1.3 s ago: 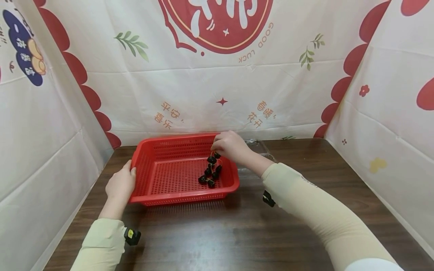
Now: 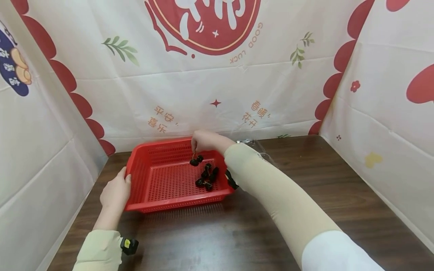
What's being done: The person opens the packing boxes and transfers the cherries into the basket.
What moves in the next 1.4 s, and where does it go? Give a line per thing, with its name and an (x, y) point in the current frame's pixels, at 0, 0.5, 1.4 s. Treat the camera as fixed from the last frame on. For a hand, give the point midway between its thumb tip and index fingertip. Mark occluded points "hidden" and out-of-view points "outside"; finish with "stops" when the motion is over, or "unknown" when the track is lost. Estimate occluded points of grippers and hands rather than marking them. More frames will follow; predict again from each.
small bunch of dark cherries: (196, 160) (196, 162) (200, 173)
right hand: (203, 151) (202, 155) (205, 167)

